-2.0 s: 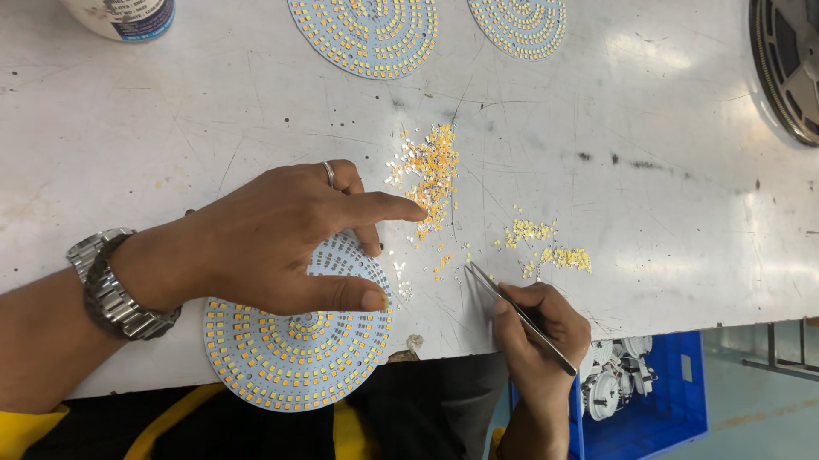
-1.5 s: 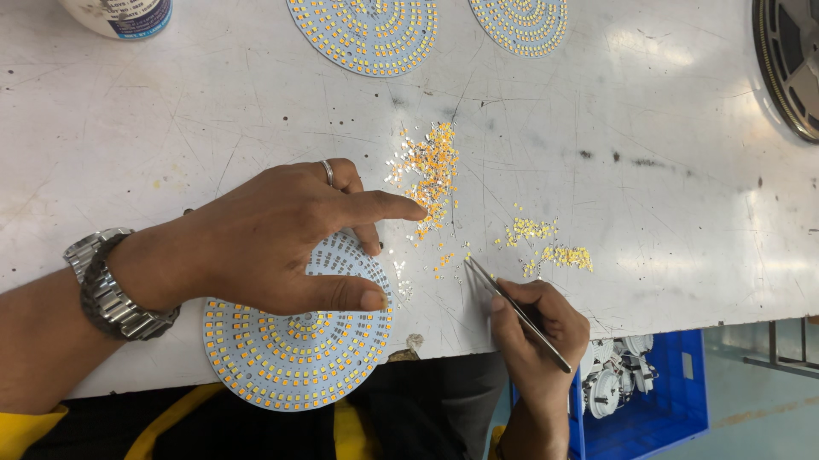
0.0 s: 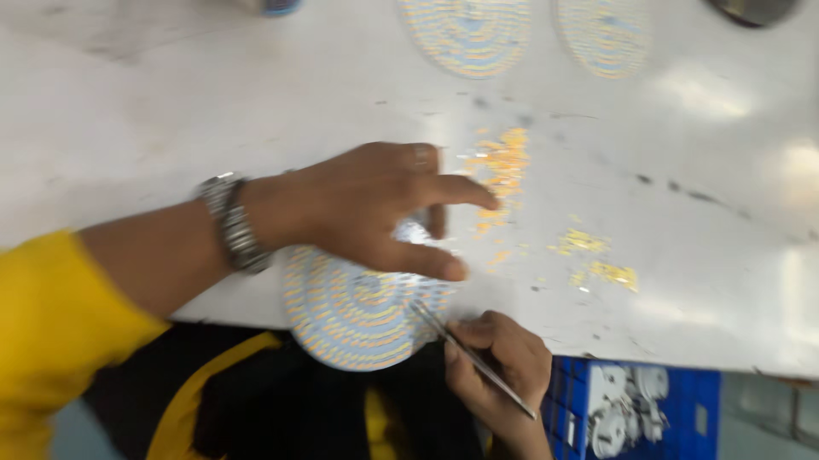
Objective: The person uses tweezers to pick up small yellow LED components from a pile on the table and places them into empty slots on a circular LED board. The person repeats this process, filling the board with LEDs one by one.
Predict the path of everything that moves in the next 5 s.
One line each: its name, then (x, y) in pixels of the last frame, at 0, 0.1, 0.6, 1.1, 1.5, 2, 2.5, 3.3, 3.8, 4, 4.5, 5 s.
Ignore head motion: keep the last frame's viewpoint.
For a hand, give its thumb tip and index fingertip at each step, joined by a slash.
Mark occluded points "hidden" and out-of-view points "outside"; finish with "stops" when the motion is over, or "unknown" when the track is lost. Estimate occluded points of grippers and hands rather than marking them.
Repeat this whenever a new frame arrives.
metal tweezers: (475, 359) (518, 339) (552, 323) (554, 322) (516, 343) (471, 350) (556, 324) (548, 316) (548, 316) (553, 318) (550, 313) (503, 329)
left hand: (453, 282)/(487, 205) (446, 287)/(482, 211) (437, 294)/(473, 212) (441, 295)/(475, 213) (456, 283)/(489, 205) (465, 281)/(495, 207) (446, 285)/(481, 211) (443, 295)/(478, 215) unknown
right hand: (456, 338)/(467, 334) (498, 318)/(502, 313) (539, 303)/(541, 295) (539, 300)/(545, 292) (491, 320)/(497, 312) (446, 334)/(454, 324) (537, 303)/(538, 294) (529, 301)/(537, 289) (530, 299)/(535, 286) (534, 299)/(539, 289) (536, 299)/(541, 287) (476, 323)/(478, 310)

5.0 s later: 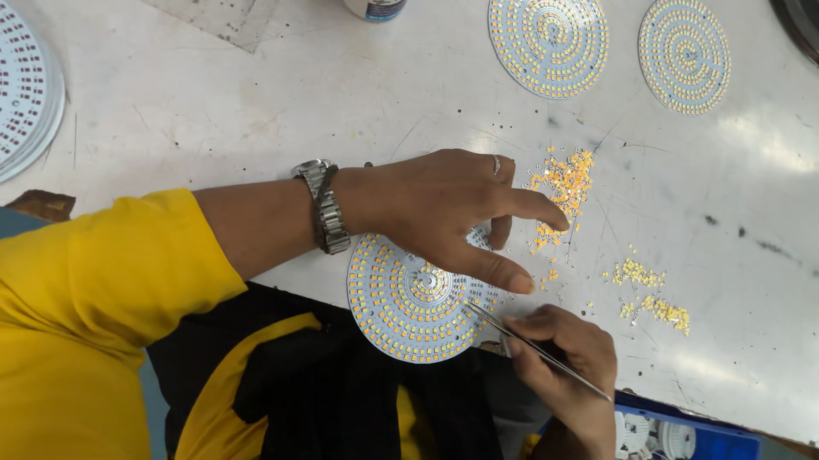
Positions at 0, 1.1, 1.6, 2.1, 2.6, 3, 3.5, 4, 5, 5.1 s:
metal tweezers: (539, 351) (633, 366) (584, 310) (511, 247) (622, 254) (659, 229) (631, 179) (632, 283) (642, 339) (633, 346)
partly filled circular LED board: (425, 285) (425, 285) (425, 285) (425, 208) (413, 182) stops
left hand: (516, 296)/(552, 228) (528, 225)/(558, 160) (281, 252)/(332, 203) (240, 116)/(259, 62) (356, 64)/(359, 18) (355, 388)/(373, 269) outside/(633, 366) outside/(689, 397) (343, 27)/(356, 31) (392, 24)/(385, 35)
right hand: (511, 341)/(515, 328) (635, 367)/(620, 353) (592, 301)/(579, 324) (495, 222)/(490, 220) (618, 240)/(620, 229) (657, 211)/(643, 217) (627, 229)/(618, 231) (621, 274)/(622, 265) (667, 347)/(650, 324) (642, 350)/(642, 314)

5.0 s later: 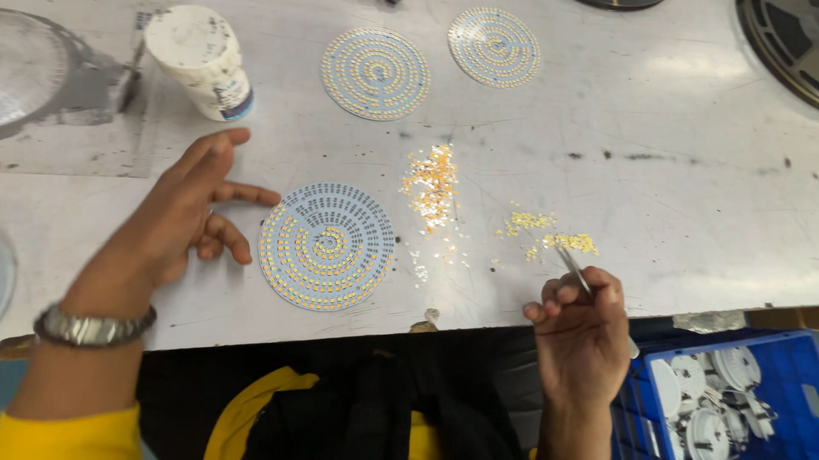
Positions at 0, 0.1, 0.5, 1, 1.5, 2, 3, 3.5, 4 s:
metal tweezers: (591, 294) (587, 304) (560, 326) (450, 352) (491, 281) (458, 310) (500, 239) (473, 267) (510, 254)
left hand: (223, 148)/(248, 142) (263, 130)/(275, 135) (356, 115)/(369, 132) (314, 124)/(338, 142) (328, 121)/(341, 140) (340, 114)/(349, 136) (351, 120)/(349, 151) stops
right hand: (615, 292)/(590, 278) (596, 304)/(581, 272) (550, 317)/(535, 297) (427, 354)/(415, 336) (473, 271)/(458, 263) (447, 336)/(430, 295) (469, 261)/(471, 247) (456, 280)/(453, 273) (482, 270)/(481, 263)

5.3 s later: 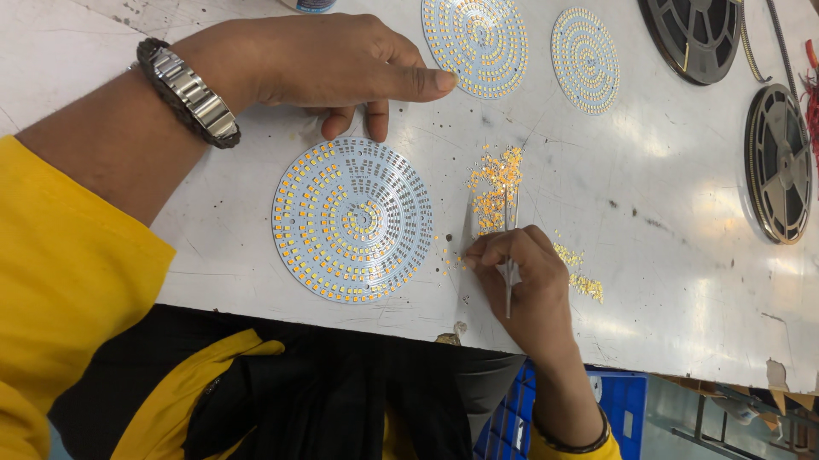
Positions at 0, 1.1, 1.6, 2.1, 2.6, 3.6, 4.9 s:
metal tweezers: (509, 253) (493, 254) (515, 269) (493, 251) (520, 250) (495, 275) (506, 286)
left hand: (449, 87)/(407, 101) (453, 94)/(404, 103) (460, 97)/(413, 103) (456, 95)/(408, 106) (460, 102)/(417, 108) (462, 99)/(419, 105) (448, 103)/(412, 106)
right hand: (476, 259)/(493, 261) (476, 261)/(478, 260) (477, 270)/(497, 277) (465, 255)/(475, 261) (481, 253)/(503, 258) (454, 281)/(479, 289) (483, 282)/(494, 292)

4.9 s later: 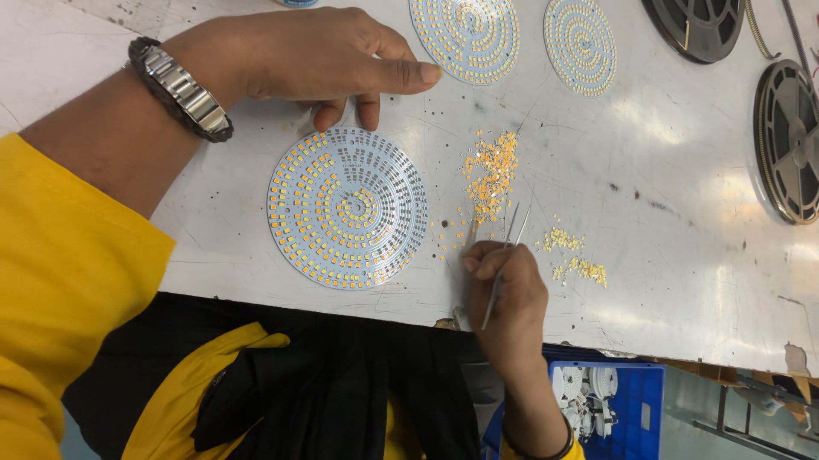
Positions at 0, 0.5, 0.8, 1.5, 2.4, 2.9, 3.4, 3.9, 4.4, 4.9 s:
metal tweezers: (503, 266) (516, 282) (525, 263) (520, 254) (508, 255) (527, 257) (525, 260) (522, 259) (535, 253) (501, 240)
left hand: (432, 81)/(401, 90) (432, 81)/(399, 98) (434, 87)/(403, 99) (432, 89)/(405, 89) (441, 86)/(400, 96) (449, 90)/(407, 98) stops
right hand: (480, 264)/(490, 272) (477, 280)/(500, 288) (491, 253)/(510, 264) (480, 253)/(506, 257) (465, 254)/(494, 260) (496, 257)/(511, 260) (484, 263)/(510, 269) (496, 257)/(509, 267) (494, 254)/(521, 259) (488, 247)/(487, 245)

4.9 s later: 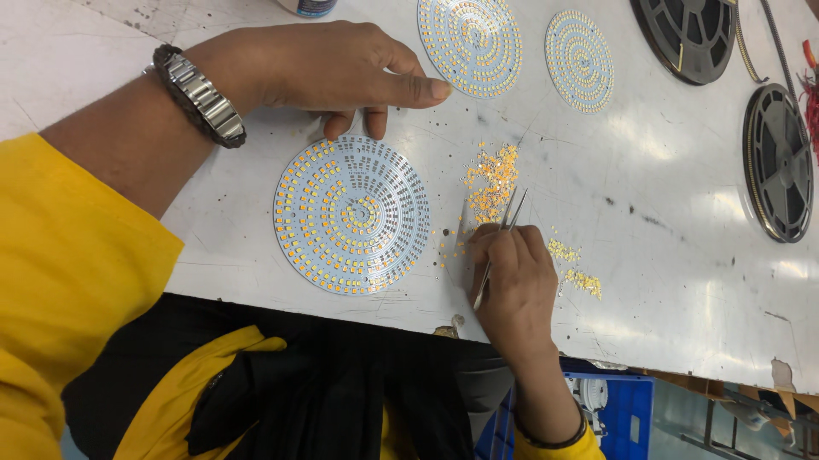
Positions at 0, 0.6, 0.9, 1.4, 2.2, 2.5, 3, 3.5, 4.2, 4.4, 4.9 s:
metal tweezers: (498, 248) (516, 276) (505, 269) (501, 292) (516, 284) (553, 288) (514, 292) (521, 336) (522, 310) (561, 327) (560, 379)
left hand: (452, 101)/(411, 103) (451, 100)/(408, 108) (451, 99)/(405, 107) (450, 97)/(416, 105) (454, 99)/(405, 112) (455, 103)/(411, 111) (449, 106)/(407, 111) (428, 99)/(389, 110) (426, 103)/(393, 112) (437, 105)/(408, 110) (446, 109)/(418, 119)
right hand: (485, 254)/(484, 252) (473, 277)/(501, 283) (481, 267)/(490, 277) (451, 293)/(487, 300) (494, 277)/(503, 286) (529, 279)/(529, 281) (497, 288)/(496, 288) (501, 326)/(503, 337) (483, 307)/(504, 314) (534, 313)/(540, 301) (537, 350)/(545, 329)

